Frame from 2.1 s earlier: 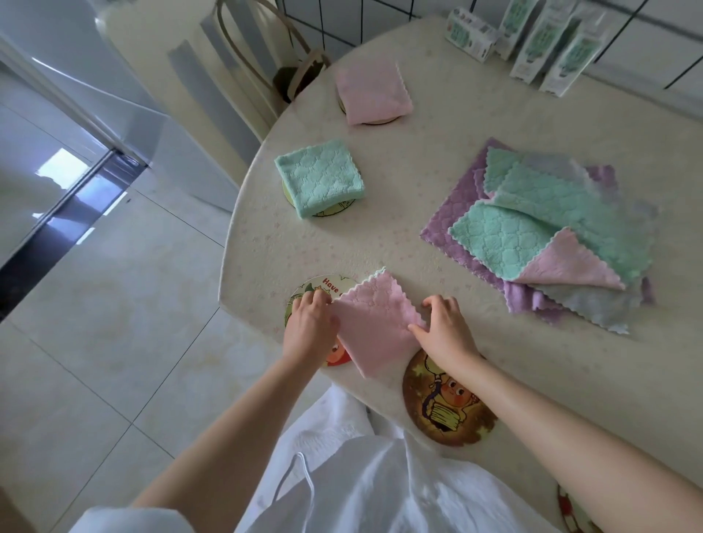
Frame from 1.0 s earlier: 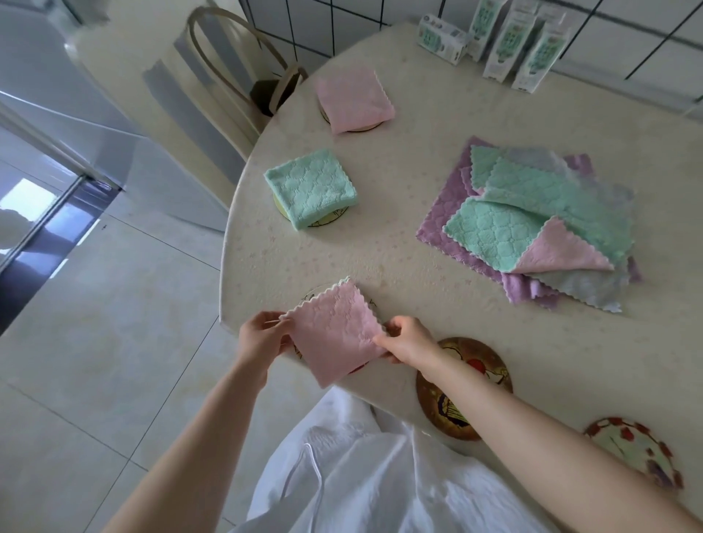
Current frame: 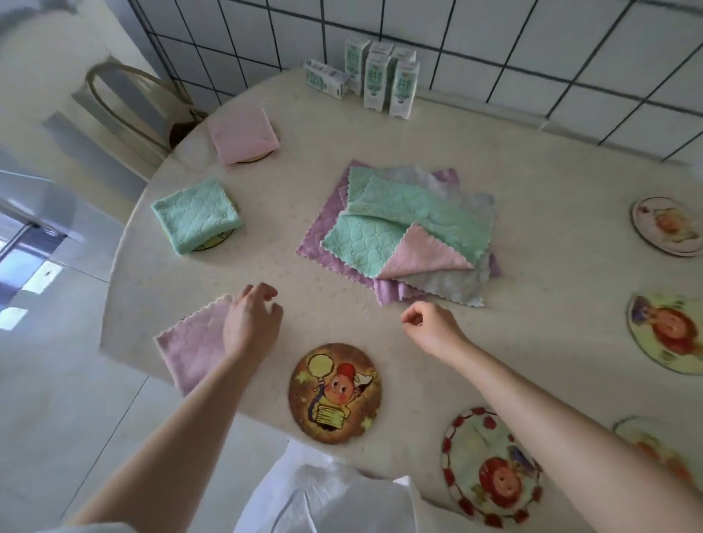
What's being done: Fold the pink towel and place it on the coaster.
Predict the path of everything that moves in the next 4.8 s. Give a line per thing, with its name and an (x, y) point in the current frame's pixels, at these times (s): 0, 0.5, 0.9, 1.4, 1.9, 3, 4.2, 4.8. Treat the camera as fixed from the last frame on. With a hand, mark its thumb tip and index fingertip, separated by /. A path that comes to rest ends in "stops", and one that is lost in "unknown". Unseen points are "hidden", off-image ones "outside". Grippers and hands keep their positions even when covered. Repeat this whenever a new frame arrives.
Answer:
pink towel with green backing: (404, 224) (409, 222) (407, 224) (410, 211) (431, 198) (428, 419) (422, 383) (428, 384)
left hand: (274, 302)/(274, 291) (380, 278)/(377, 259) (385, 273)/(386, 267) (361, 229)/(369, 220) (361, 192)/(380, 175) (343, 470)/(351, 457) (352, 334)/(354, 338) (372, 375)/(379, 352)
right hand: (407, 326)/(403, 324) (434, 261)/(421, 242) (432, 254)/(403, 236) (453, 237)/(463, 238) (521, 209)/(515, 204) (504, 523)/(526, 526) (504, 368)/(506, 377) (501, 404)/(501, 380)

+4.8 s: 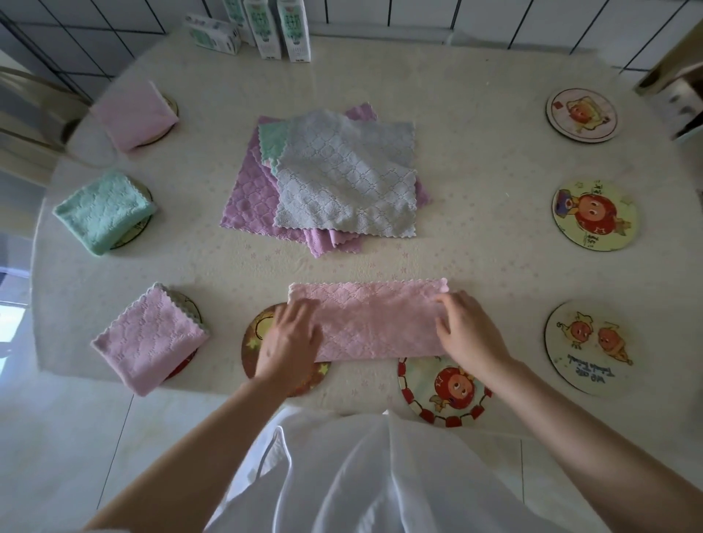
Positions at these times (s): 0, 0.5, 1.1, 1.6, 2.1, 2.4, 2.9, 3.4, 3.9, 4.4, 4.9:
pink towel with green backing: (373, 320) (369, 320) (370, 322) (371, 333) (368, 366) (372, 380) (349, 363) (341, 355) (340, 354) (344, 355) (312, 343)
left hand: (314, 324)/(317, 301) (348, 395)/(355, 352) (318, 391)/(306, 350) (377, 388)/(368, 342) (407, 420)/(413, 392) (399, 434)/(407, 407) (340, 383)/(348, 399) (321, 367)/(327, 369) (290, 357)/(286, 361) (300, 351)/(292, 354) (280, 345)/(274, 332)
right hand: (439, 320)/(437, 298) (448, 378)/(422, 351) (463, 371)/(440, 354) (454, 374)/(437, 374) (448, 393)/(431, 385) (450, 379)/(394, 378) (395, 362)/(389, 363) (364, 339)/(390, 333) (350, 317)/(363, 312) (370, 347)/(389, 331) (339, 354)/(347, 332)

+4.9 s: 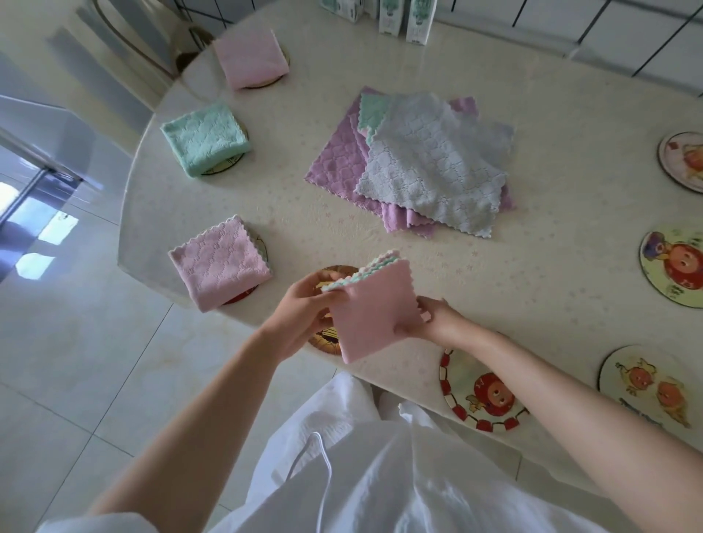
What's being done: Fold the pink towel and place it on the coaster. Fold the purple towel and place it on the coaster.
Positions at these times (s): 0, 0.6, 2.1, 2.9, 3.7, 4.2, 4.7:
pink towel with green backing: (373, 308) (342, 311) stops
purple towel with gray backing: (435, 163) (435, 163) (437, 147) (489, 91) (531, 307) (531, 344) (518, 325)
left hand: (347, 299)/(344, 286) (300, 302)/(294, 295) (420, 201)/(417, 190) (423, 55)/(423, 51) (466, 356)/(475, 350) (460, 408)/(476, 408) (464, 296)/(463, 290)
right hand: (393, 326)/(401, 310) (374, 315)/(391, 309) (481, 170)/(479, 169) (591, 76)/(587, 78) (644, 375)/(638, 363) (642, 429)/(631, 420) (622, 315)/(622, 329)

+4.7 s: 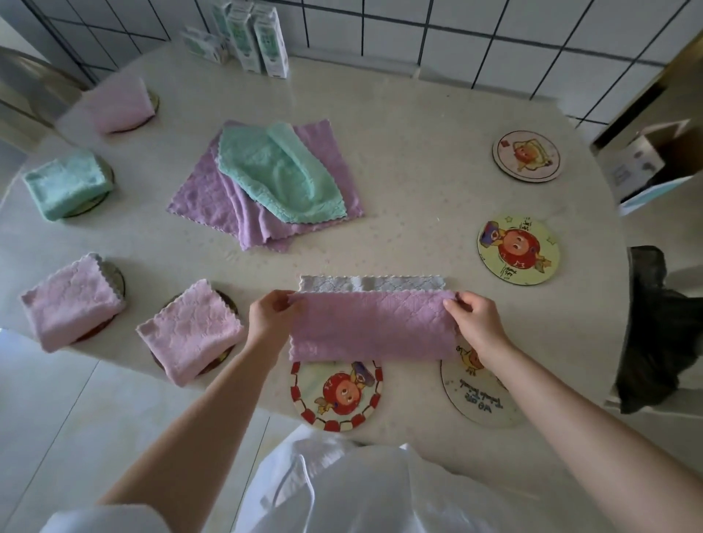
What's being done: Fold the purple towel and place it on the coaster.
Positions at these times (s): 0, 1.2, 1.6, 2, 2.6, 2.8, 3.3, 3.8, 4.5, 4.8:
purple towel with gray backing: (372, 323) (372, 310) (372, 305) (372, 310) (372, 309) (373, 309) (350, 329) (358, 362) (340, 326) (337, 328)
left hand: (299, 302)/(299, 296) (294, 271)/(290, 277) (347, 329)/(355, 316) (351, 375)/(356, 342) (330, 370)/(323, 332) (327, 358)/(320, 321) (391, 377)/(398, 356) (360, 421)/(369, 392) (315, 334)/(324, 345) (307, 329)/(323, 346)
right hand: (446, 301)/(448, 313) (443, 279)/(451, 286) (421, 324)/(413, 305) (444, 372)/(418, 345) (461, 363)/(440, 354) (439, 344)/(433, 344) (398, 372)/(402, 372) (432, 375)/(382, 363) (370, 312)/(390, 324) (365, 306)/(386, 317)

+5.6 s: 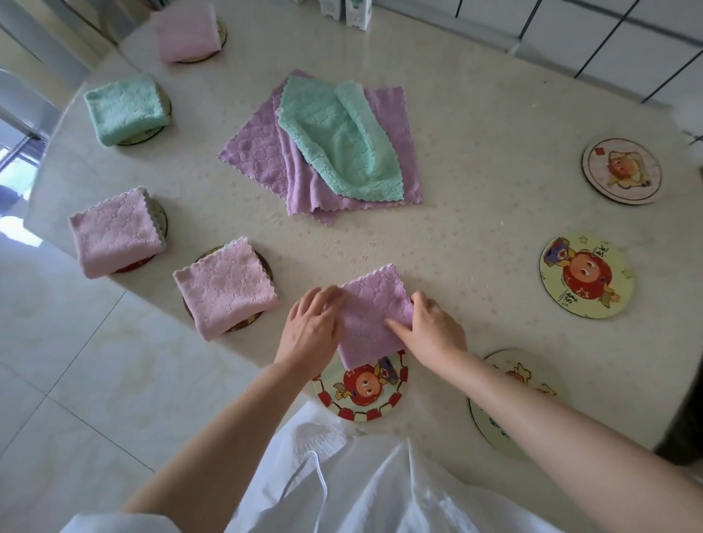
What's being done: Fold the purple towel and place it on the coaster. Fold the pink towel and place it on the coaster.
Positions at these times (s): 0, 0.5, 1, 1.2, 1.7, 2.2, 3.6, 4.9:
purple towel with gray backing: (372, 315) (371, 315) (360, 353) (359, 366) stops
pink towel with green backing: (339, 140) (339, 140) (339, 140) (339, 140) (339, 140) (339, 141) (369, 67) (497, 346)
left hand: (339, 316)/(342, 297) (326, 291)/(321, 290) (319, 341)/(312, 329) (315, 357)/(310, 344) (307, 322)/(314, 303) (332, 206)/(339, 200) (294, 59)/(304, 49) (452, 423)/(459, 414)
right hand: (389, 316)/(417, 308) (397, 315)/(413, 314) (398, 360)/(401, 355) (403, 377)/(407, 370) (429, 325)/(430, 327) (395, 198)/(395, 195) (446, 26)/(442, 32) (613, 398)/(608, 390)

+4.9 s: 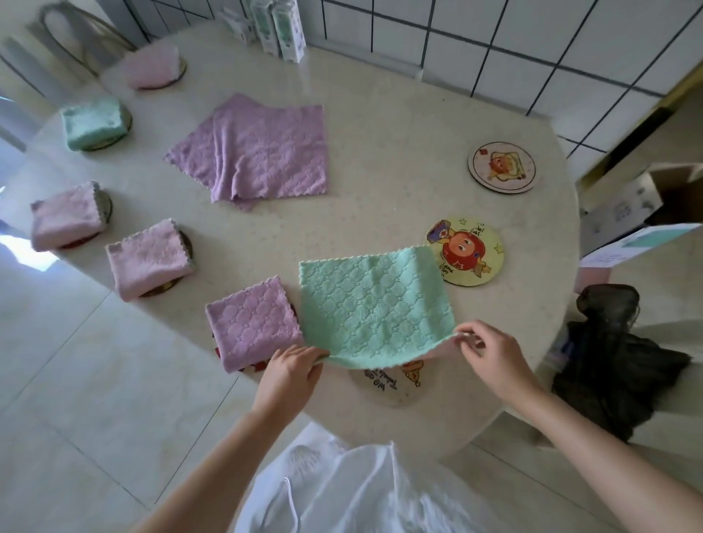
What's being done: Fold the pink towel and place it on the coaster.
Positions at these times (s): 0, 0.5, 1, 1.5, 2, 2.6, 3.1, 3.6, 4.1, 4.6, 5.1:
pink towel with green backing: (376, 308) (372, 285) (370, 279) (369, 273) (370, 279) (370, 260) (356, 264) (358, 307) (347, 285) (341, 275) (340, 273)
left hand: (318, 366)/(326, 358) (302, 272)/(304, 275) (297, 264)/(301, 273) (315, 282)/(321, 262) (344, 346)/(356, 306) (337, 309)/(337, 275) (363, 320)/(371, 282) (351, 352)/(370, 328) (341, 306)/(338, 324) (323, 280)/(331, 299) (307, 276)/(301, 249)
right hand: (460, 344)/(455, 336) (443, 255)/(440, 253) (432, 250)/(438, 254) (427, 258)/(426, 249) (441, 332)/(412, 309) (437, 303)/(422, 298) (382, 323)/(372, 315) (422, 332)/(379, 320) (397, 314)/(380, 307) (362, 258)/(378, 267) (359, 249)/(375, 258)

